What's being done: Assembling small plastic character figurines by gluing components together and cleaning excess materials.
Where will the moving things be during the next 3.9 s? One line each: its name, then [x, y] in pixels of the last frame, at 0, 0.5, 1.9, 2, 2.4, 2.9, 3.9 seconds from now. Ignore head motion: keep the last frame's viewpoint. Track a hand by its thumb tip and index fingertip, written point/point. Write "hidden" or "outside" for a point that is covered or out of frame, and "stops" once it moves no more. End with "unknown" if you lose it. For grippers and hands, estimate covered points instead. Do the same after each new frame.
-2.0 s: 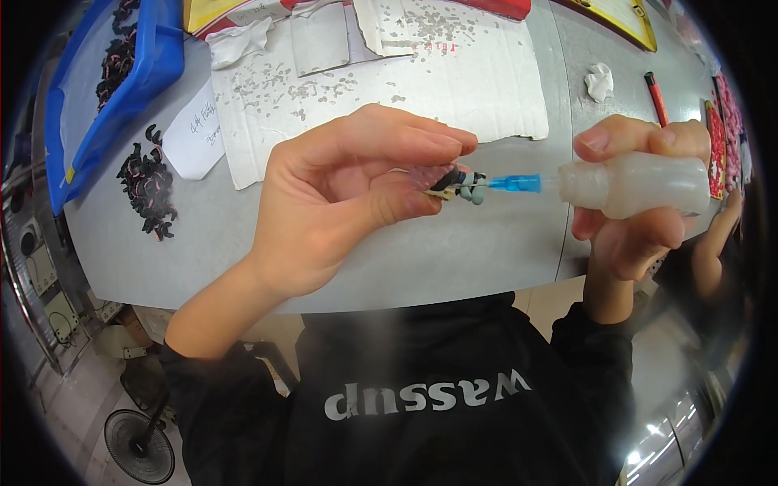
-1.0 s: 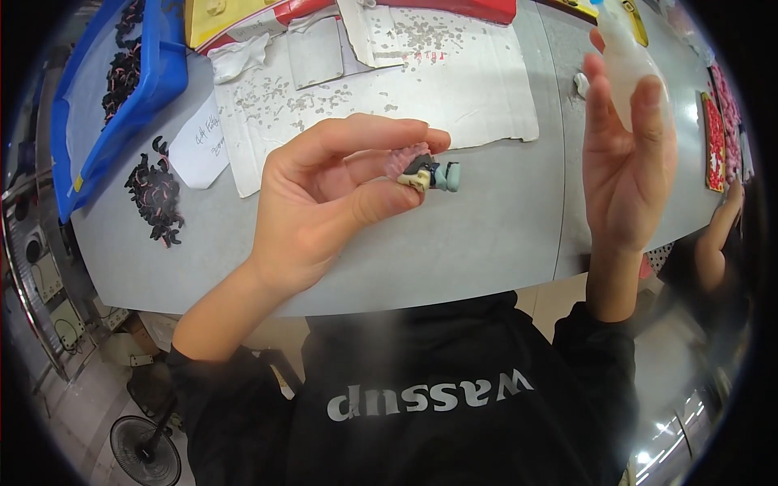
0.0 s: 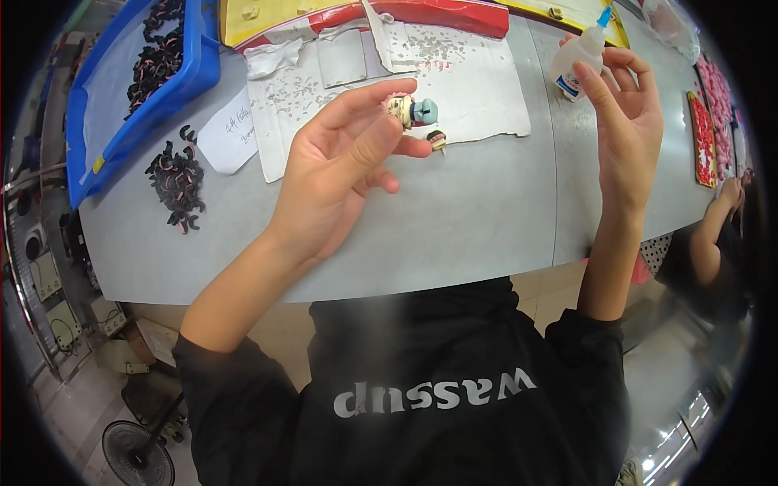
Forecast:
pink-haired figurine with teal body: [410, 112] [398, 97] [439, 135] [437, 133] [434, 140] [422, 119] [457, 220]
glue bottle with blue needle tip: [579, 62] [571, 92] [572, 106] stops
crumpled white tissue: hidden hidden [435, 178] [456, 165] [430, 183] [482, 200] [538, 252]
left hand: [385, 112]/[404, 83] [354, 98]/[406, 93] [406, 160]/[433, 129] [409, 157]/[435, 128] [402, 161]/[430, 132] [380, 130]/[420, 108] [410, 217]/[422, 185]
right hand: [590, 70]/[607, 50] [572, 102]/[592, 81] [471, 191]/[468, 176] [483, 182]/[482, 164] [460, 191]/[462, 168] [475, 218]/[482, 189] [541, 247]/[564, 207]

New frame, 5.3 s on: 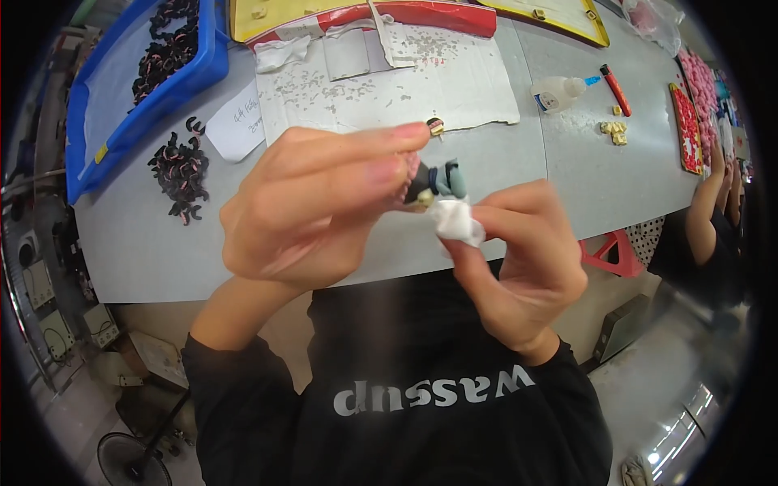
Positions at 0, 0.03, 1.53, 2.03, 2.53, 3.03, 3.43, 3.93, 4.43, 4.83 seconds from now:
pink-haired figurine with teal body: [430, 181] [428, 177] [374, 71] [403, 93] [430, 113] [461, 177] [460, 196] [468, 226] stops
crumpled white tissue: [456, 221] [466, 222] [465, 168] [472, 156] [470, 123] [520, 167] [523, 199] [518, 241] [510, 257] [498, 260]
left hand: [403, 176]/[393, 157] [404, 176]/[391, 160] [353, 87]/[372, 68] [370, 99]/[404, 77] [405, 136]/[413, 105] [429, 197]/[418, 149] [433, 199]/[426, 156] [416, 184]/[460, 181] [425, 207]/[483, 177] [450, 217]/[491, 171]
right hand: [455, 235]/[467, 211] [460, 237]/[474, 212] [459, 183]/[471, 158] [463, 168]/[486, 140] [477, 135]/[490, 110] [513, 172]/[527, 147] [509, 214]/[525, 178] [473, 239]/[510, 220] [457, 244]/[505, 236] [455, 238]/[499, 238]

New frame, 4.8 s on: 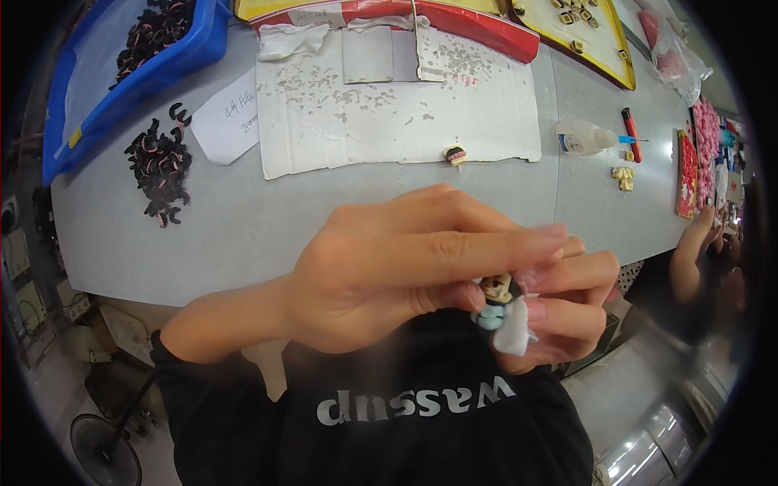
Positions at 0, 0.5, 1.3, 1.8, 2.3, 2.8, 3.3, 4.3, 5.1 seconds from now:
pink-haired figurine with teal body: [496, 299] [487, 269] [473, 186] [467, 182] [462, 178] [456, 174] [454, 176] [449, 186] [449, 186]
crumpled white tissue: [513, 327] [498, 294] [481, 198] [520, 199] [502, 185] [486, 185] stops
left hand: [474, 281]/[526, 237] [478, 290]/[510, 211] [431, 191]/[469, 129] [363, 128]/[374, 73] [400, 139]/[429, 90] [411, 189]/[457, 156] [415, 185]/[458, 149] [395, 173]/[435, 118] [358, 159]/[410, 134]
right hand: [468, 292]/[521, 311] [475, 280]/[515, 285] [482, 212]/[495, 197] [518, 208]/[532, 199] [498, 197]/[512, 184] [488, 205]/[500, 187] stops

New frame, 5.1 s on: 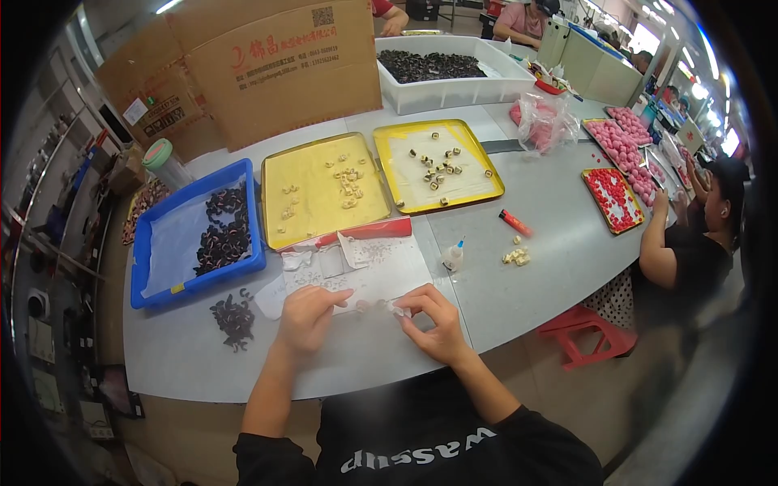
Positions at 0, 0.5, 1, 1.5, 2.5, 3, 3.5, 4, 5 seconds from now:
pink-haired figurine with teal body: [362, 306] [362, 306] [362, 306] [362, 306] [362, 306] [381, 318] [373, 316] [369, 300] [372, 291]
crumpled white tissue: [399, 309] [400, 309] [401, 309] [403, 311] [412, 313] [394, 334] [385, 332] [389, 315] [404, 304]
left hand: [330, 308]/[347, 294] [332, 311]/[348, 299] [325, 291]/[331, 287] [314, 291]/[321, 287] [364, 325]/[369, 300] [393, 342]/[383, 310] [378, 337]/[389, 301] [353, 318]/[395, 288] [344, 299]/[397, 283]
right hand: [405, 317]/[402, 306] [406, 317]/[402, 306] [406, 315]/[404, 307] [407, 318]/[405, 308] [416, 318]/[413, 307] [398, 345]/[387, 324] [391, 350]/[394, 331] [386, 338]/[401, 318] [396, 327]/[412, 307]

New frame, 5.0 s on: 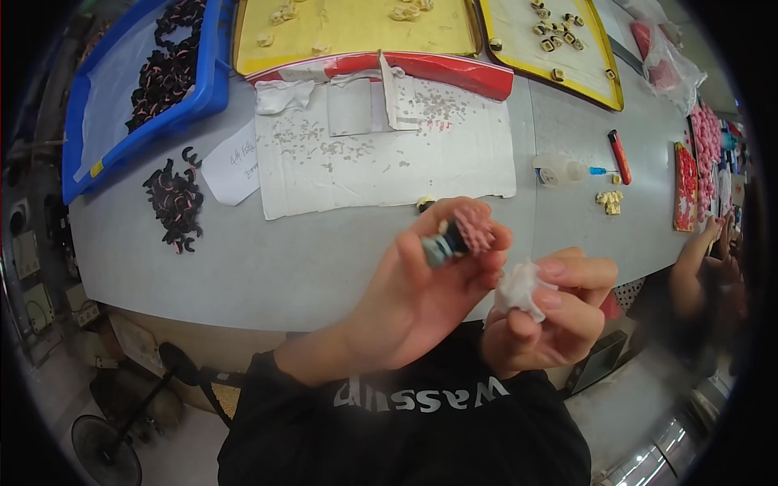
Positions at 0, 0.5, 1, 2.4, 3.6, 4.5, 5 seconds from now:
pink-haired figurine with teal body: [459, 237] [481, 312] [466, 290] [403, 193] [398, 206] [405, 222] [397, 215]
crumpled white tissue: [519, 292] [526, 316] [507, 238] stops
red and black lighter: [620, 157] [620, 157] [620, 157] [443, 194] [487, 222] [514, 186] [490, 238]
left hand: [383, 241]/[488, 201] [483, 381]/[476, 271] [465, 313]/[465, 257] [399, 224]/[408, 158] [389, 213]/[412, 187] [382, 214]/[425, 208] [390, 237]/[409, 184]
right hand: [473, 310]/[530, 300] [494, 334]/[528, 322] [568, 252]/[582, 235] [442, 178]/[454, 212] [433, 204]/[431, 191] [449, 204]/[448, 190] [438, 212]/[436, 202]

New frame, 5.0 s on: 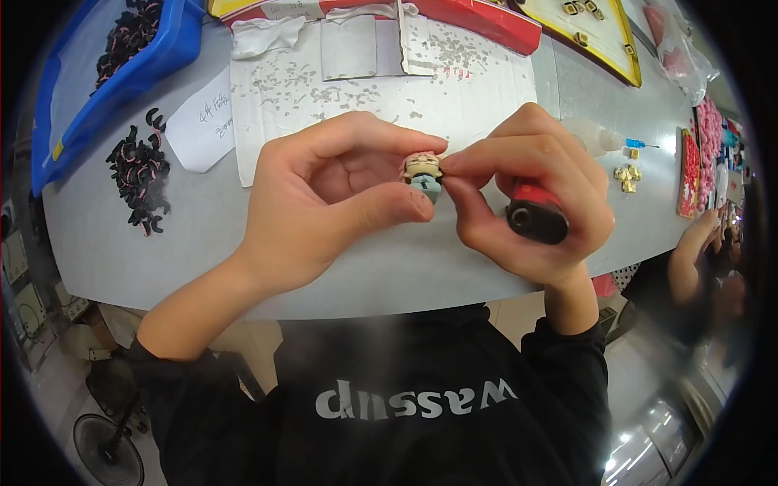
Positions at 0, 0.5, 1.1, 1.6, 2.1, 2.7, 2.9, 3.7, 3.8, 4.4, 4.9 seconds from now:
pink-haired figurine with teal body: [423, 175] [435, 189] [407, 186] [410, 157] [402, 180] [446, 211] [446, 220] [422, 230] [422, 226] [428, 216] [435, 241]
red and black lighter: [535, 210] [530, 238] [710, 300] [630, 110] [616, 113] stops
left hand: [426, 204]/[430, 138] [437, 230]/[433, 145] [410, 229]/[411, 137] [406, 202]/[420, 120] [398, 214]/[429, 126] [411, 241]/[449, 157] [408, 247]/[452, 169] [400, 224]/[431, 200] [404, 223]/[430, 202] [392, 201]/[433, 187] [405, 230]/[455, 201]
right hand: [466, 174]/[472, 160] [465, 178]/[483, 166] [690, 218]/[692, 210] [626, 123]/[634, 107] [672, 151]/[672, 137] [474, 252]/[443, 141] [466, 246]/[435, 157] [454, 262]/[418, 201] [449, 258]/[418, 198] [471, 231]/[408, 150] [481, 273]/[437, 198]

